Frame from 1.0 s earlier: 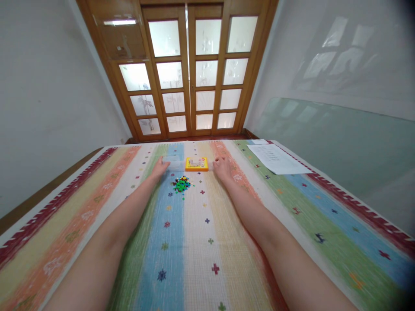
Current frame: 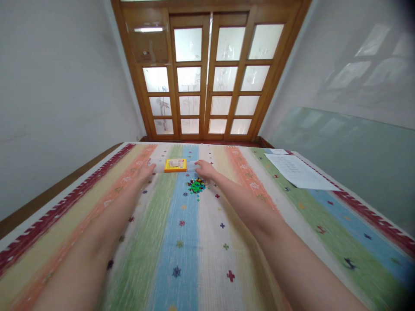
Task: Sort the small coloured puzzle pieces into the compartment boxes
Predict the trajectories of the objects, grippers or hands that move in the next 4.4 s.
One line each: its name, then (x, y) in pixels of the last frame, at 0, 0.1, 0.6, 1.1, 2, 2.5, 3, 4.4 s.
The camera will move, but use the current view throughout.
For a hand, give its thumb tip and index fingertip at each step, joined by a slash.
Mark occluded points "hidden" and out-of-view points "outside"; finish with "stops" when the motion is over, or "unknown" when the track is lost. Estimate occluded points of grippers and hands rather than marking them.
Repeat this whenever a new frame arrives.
yellow puzzle box: (176, 165) (169, 165) (158, 163) (160, 162) (157, 162) stops
clear plastic compartment box: (156, 165) (150, 165) (140, 163) (142, 163) (139, 162) stops
clear plastic compartment box: (195, 166) (188, 165) (177, 162) (179, 162) (175, 161) stops
pile of small coloured puzzle pieces: (196, 186) (196, 186) (196, 186) (196, 186) (196, 186) hidden hidden (155, 177)
right hand: (197, 170)/(195, 164) (188, 170)/(188, 164) (178, 169)/(177, 162) (178, 171)/(179, 163) (224, 174)/(221, 176) (223, 174)/(220, 176) (224, 175)/(220, 178) (173, 186)/(175, 176)

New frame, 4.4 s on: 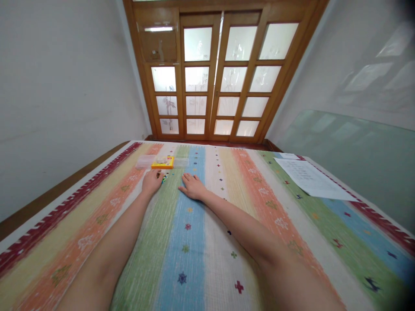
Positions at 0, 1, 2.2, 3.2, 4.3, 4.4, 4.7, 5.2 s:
left hand: (163, 173)/(162, 172) (162, 172)/(165, 172) (166, 179)/(165, 172) (167, 178)/(164, 173) (167, 179)/(169, 176) (167, 180)/(169, 177) (167, 180)/(170, 178) (152, 168)/(157, 170)
right hand: (179, 188)/(181, 177) (168, 182)/(164, 176) (219, 178)/(215, 180) (218, 179)/(215, 183) stops

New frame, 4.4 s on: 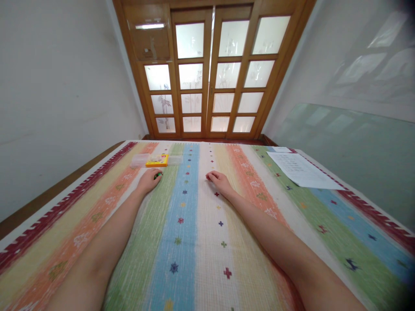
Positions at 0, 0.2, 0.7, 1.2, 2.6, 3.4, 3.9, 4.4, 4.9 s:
left hand: (161, 177)/(164, 174) (161, 177)/(164, 175) (146, 166)/(151, 167) (141, 165)/(147, 164) (164, 176)/(164, 173) (162, 174)/(162, 175) (162, 174)/(163, 174) (163, 173)/(162, 172) (198, 187)/(199, 178)

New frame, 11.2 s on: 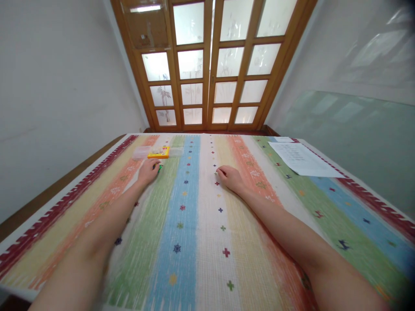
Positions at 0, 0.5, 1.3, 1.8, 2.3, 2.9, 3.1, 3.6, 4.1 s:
pile of small coloured puzzle pieces: (158, 168) (161, 169) (206, 176) (211, 178) (212, 176) (212, 173) (212, 172) (206, 171) (205, 171)
left hand: (159, 165)/(161, 163) (161, 163)/(165, 164) (209, 170)/(212, 173) (212, 177)/(215, 176) (218, 182)/(218, 176) (216, 176)/(214, 174) (216, 176)/(214, 172) (208, 177)/(208, 167) (206, 178)/(207, 167)

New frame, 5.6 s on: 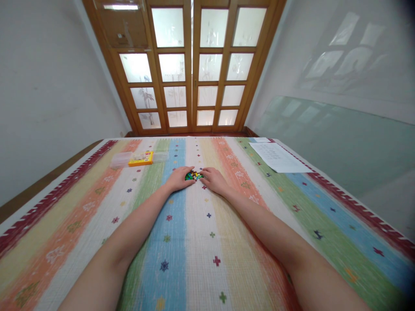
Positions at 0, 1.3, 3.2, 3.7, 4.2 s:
yellow puzzle box: (141, 159) (141, 159) (141, 159) (141, 159) (163, 157)
clear plastic compartment box: (121, 160) (121, 160) (121, 160) (122, 159) (145, 157)
clear plastic compartment box: (161, 156) (161, 156) (161, 156) (161, 156) (182, 155)
left hand: (195, 182)/(195, 168) (197, 181)/(199, 169) (157, 155)/(159, 153) (125, 156)/(117, 156) (150, 155)/(142, 151)

